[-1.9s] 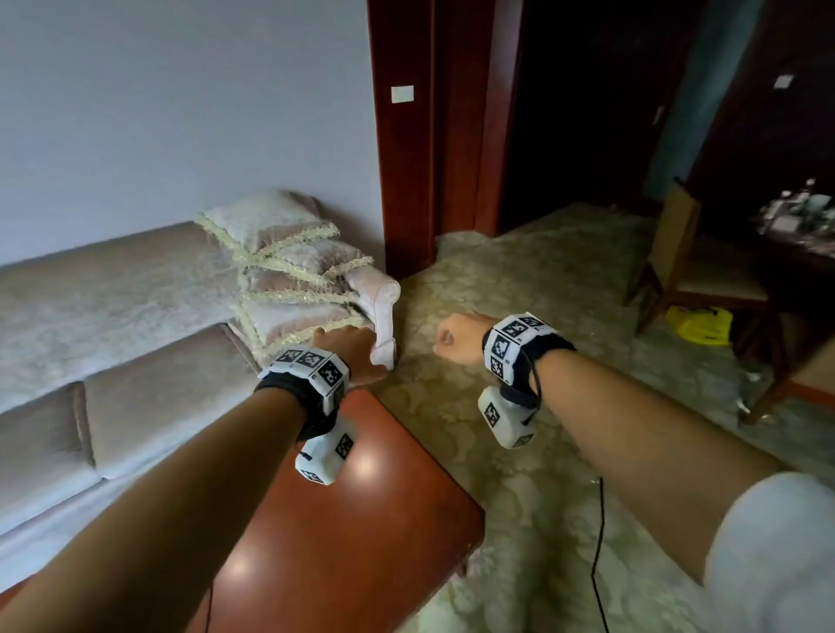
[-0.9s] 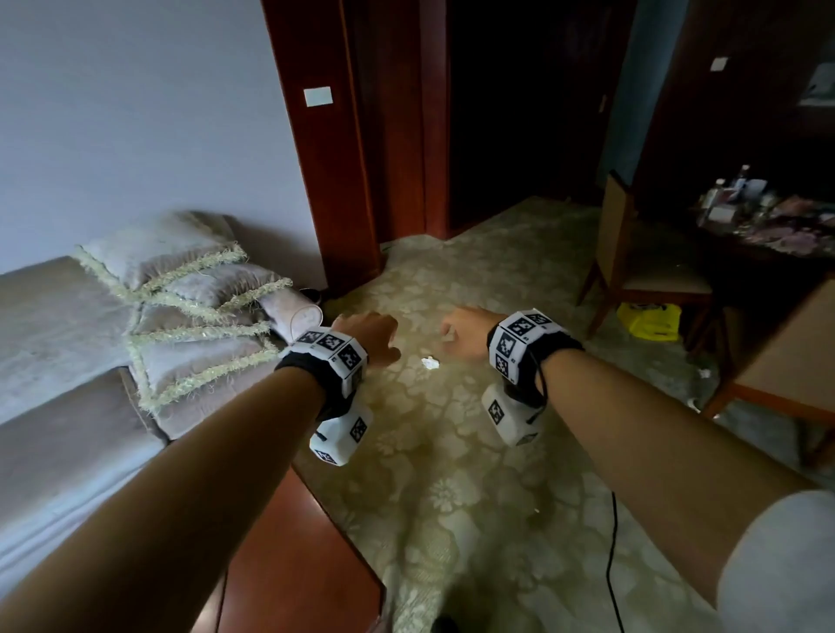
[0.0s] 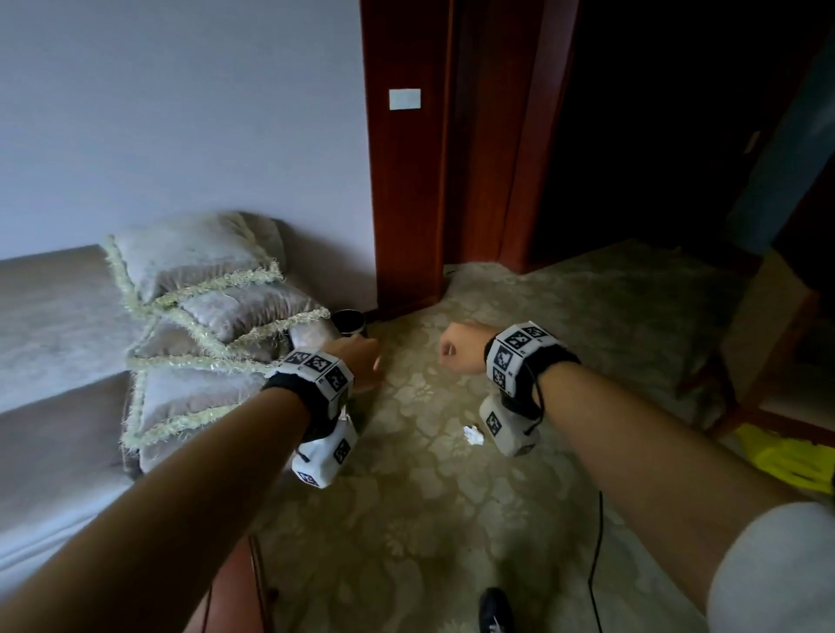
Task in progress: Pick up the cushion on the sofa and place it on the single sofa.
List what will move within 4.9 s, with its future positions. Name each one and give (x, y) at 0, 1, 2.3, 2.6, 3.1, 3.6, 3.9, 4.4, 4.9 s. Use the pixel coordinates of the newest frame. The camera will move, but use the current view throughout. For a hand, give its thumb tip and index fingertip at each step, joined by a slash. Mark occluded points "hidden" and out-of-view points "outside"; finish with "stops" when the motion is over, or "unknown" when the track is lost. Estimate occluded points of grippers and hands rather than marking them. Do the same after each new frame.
beige velvet fringed cushion: (192, 257) (192, 257) (192, 257) (192, 257) (190, 251) (188, 249) (183, 230) (178, 200) (198, 260)
left hand: (378, 371)/(369, 370) (214, 265)/(208, 268) (196, 275)/(200, 267) (205, 289)/(205, 268) (192, 288)/(199, 258) (178, 281)/(188, 270) (172, 249)/(174, 240) (135, 153)/(132, 153) (147, 188)/(145, 194)
right hand: (443, 358)/(449, 368) (268, 250)/(276, 256) (241, 268)/(232, 261) (242, 282)/(228, 264) (248, 275)/(224, 254) (241, 253)/(234, 255) (236, 229)/(227, 227) (210, 143)/(207, 152) (208, 179)/(208, 183)

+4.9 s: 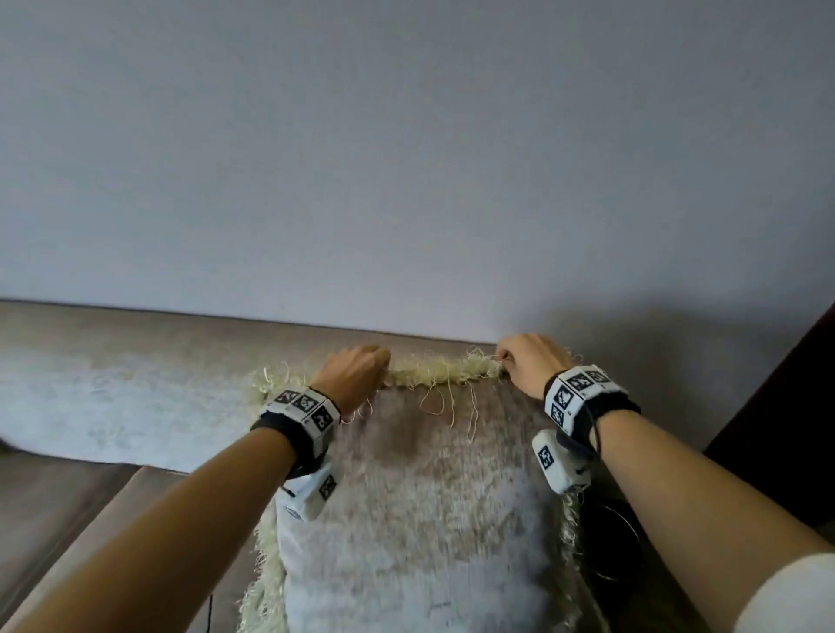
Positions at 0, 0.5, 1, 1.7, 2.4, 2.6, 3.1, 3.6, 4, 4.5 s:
beige velvet fringed cushion: (417, 502) (408, 470) (411, 477) (312, 452) outside outside outside outside outside outside
left hand: (386, 360)/(378, 369) (381, 340)/(387, 348) (383, 398)/(349, 381) (228, 404)/(216, 394) outside outside unknown
right hand: (505, 356)/(500, 360) (495, 340)/(486, 354) (441, 364)/(473, 363) (338, 343)/(347, 330) outside outside outside outside outside outside

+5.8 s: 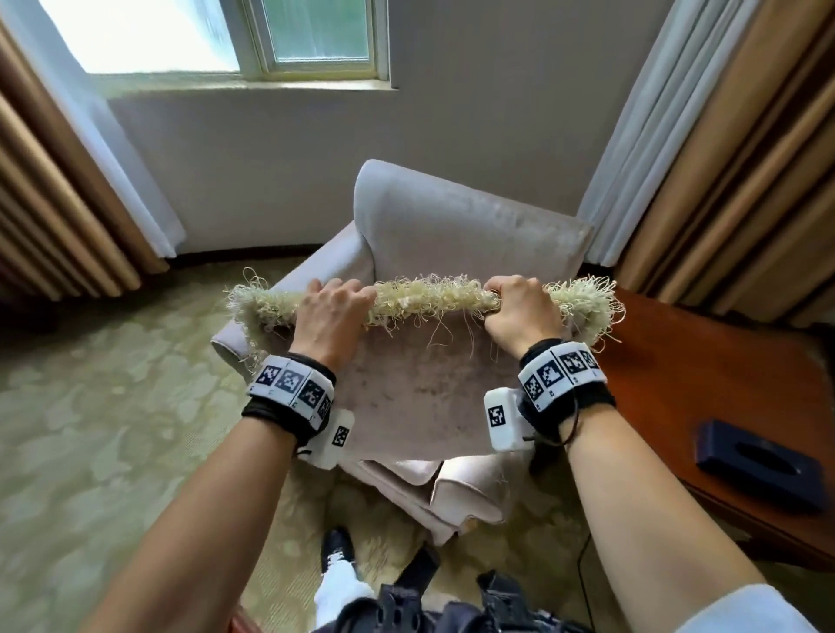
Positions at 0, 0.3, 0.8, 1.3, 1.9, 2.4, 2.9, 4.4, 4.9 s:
beige velvet fringed cushion: (420, 376) (369, 306) (369, 242) (400, 222) (403, 238) (415, 242) (430, 245) (424, 253) (402, 232)
left hand: (340, 319)/(361, 315) (319, 256)/(333, 255) (337, 202)/(343, 202) (369, 197)/(375, 196) (382, 212)/(386, 214) (396, 222)/(400, 219) (405, 248)/(420, 229) (392, 307)/(408, 290) (379, 281)/(388, 266)
right hand: (501, 318)/(480, 291) (444, 267)/(433, 245) (435, 216)/(428, 203) (454, 211)/(448, 201) (452, 233)/(451, 225) (463, 243)/(463, 234) (449, 259)/(462, 252) (426, 313)/(436, 300) (443, 295)/(461, 295)

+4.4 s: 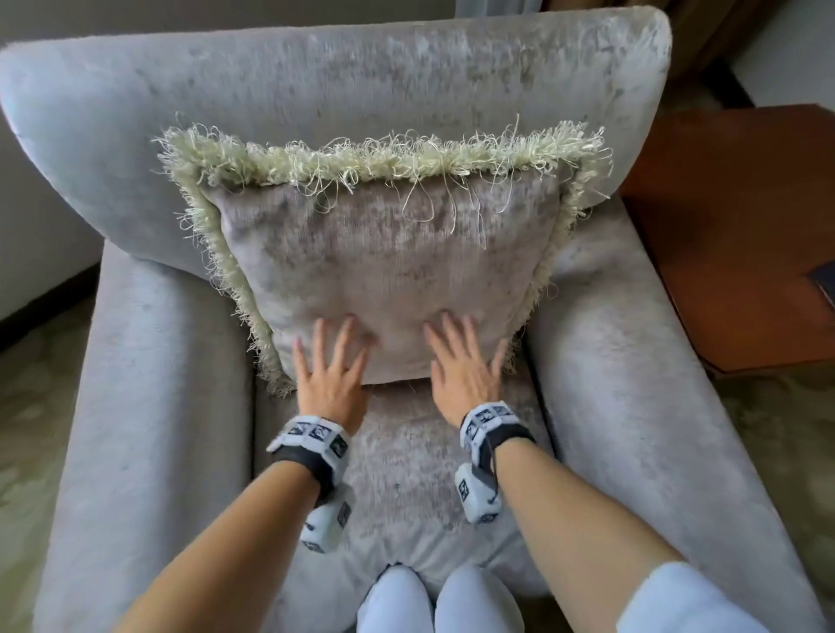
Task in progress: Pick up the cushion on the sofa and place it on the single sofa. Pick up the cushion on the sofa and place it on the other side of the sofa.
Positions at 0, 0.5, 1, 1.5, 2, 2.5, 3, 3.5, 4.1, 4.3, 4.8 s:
beige velvet fringed cushion: (389, 268) (403, 320) (403, 320) (403, 320) (403, 320) hidden hidden hidden hidden hidden hidden
left hand: (362, 390)/(366, 336) (333, 402)/(319, 347) (243, 398)/(259, 332) (631, 270)/(547, 313) unknown
right hand: (436, 362)/(433, 324) (514, 349)/(531, 317) (579, 402)/(590, 400) outside unknown

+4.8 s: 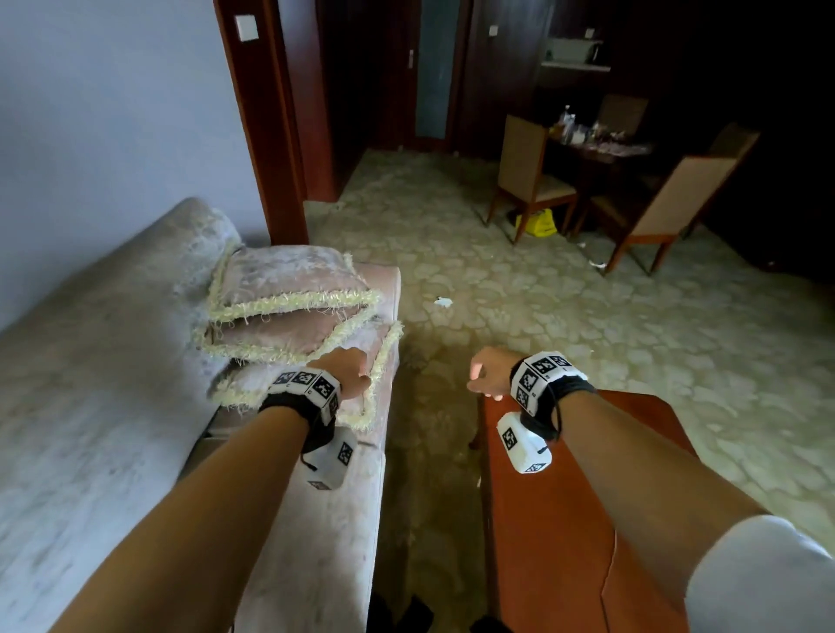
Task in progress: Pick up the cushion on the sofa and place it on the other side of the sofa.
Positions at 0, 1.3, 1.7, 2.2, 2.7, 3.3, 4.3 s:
pinkish-brown velvet fringed cushion: (290, 279) (290, 279) (289, 275) (279, 291) (277, 288) (270, 243) (243, 270)
left hand: (367, 379)/(362, 372) (330, 264)/(327, 269) (310, 272)/(307, 269) (306, 306)/(293, 275) (285, 292)/(286, 274) (252, 169)/(251, 170) (203, 212)/(213, 207)
right hand: (470, 383)/(480, 385) (394, 251)/(395, 254) (353, 261)/(346, 256) (329, 311)/(314, 280) (332, 279)/(311, 266) (303, 164)/(284, 153) (281, 180)/(257, 170)

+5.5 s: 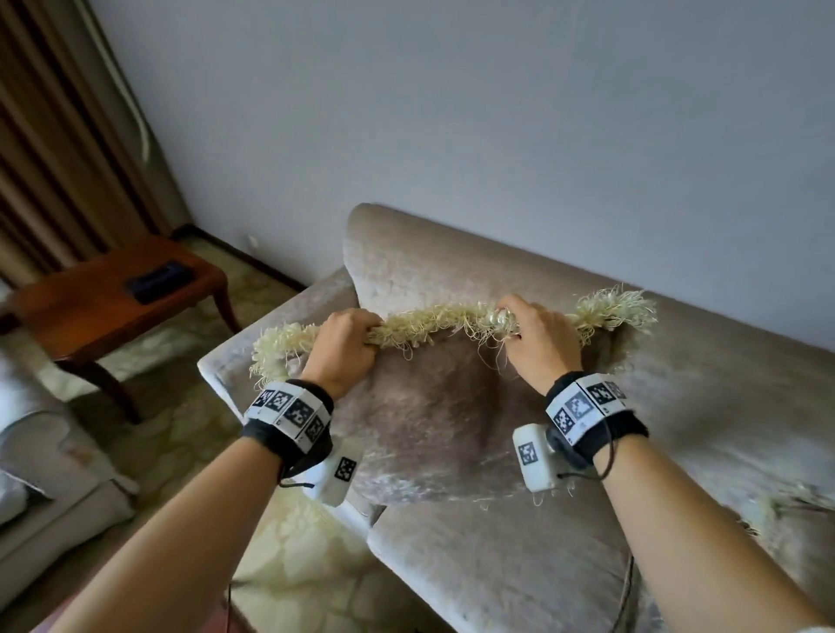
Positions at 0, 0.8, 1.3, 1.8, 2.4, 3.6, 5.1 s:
pinkish-brown velvet fringed cushion: (437, 405) (350, 292) (363, 258) (354, 262) (370, 267) (385, 279) (366, 268)
left hand: (367, 347)/(384, 340) (306, 266)/(317, 263) (337, 243)/(346, 244) (356, 248)/(357, 251) (373, 260)/(376, 254) (347, 325)/(370, 311) (430, 310)/(439, 309)
right hand: (510, 337)/(497, 313) (408, 263)/(395, 248) (419, 264)/(412, 251) (410, 277)/(406, 269) (416, 275)/(422, 265) (390, 320)/(416, 312) (479, 362)/(506, 364)

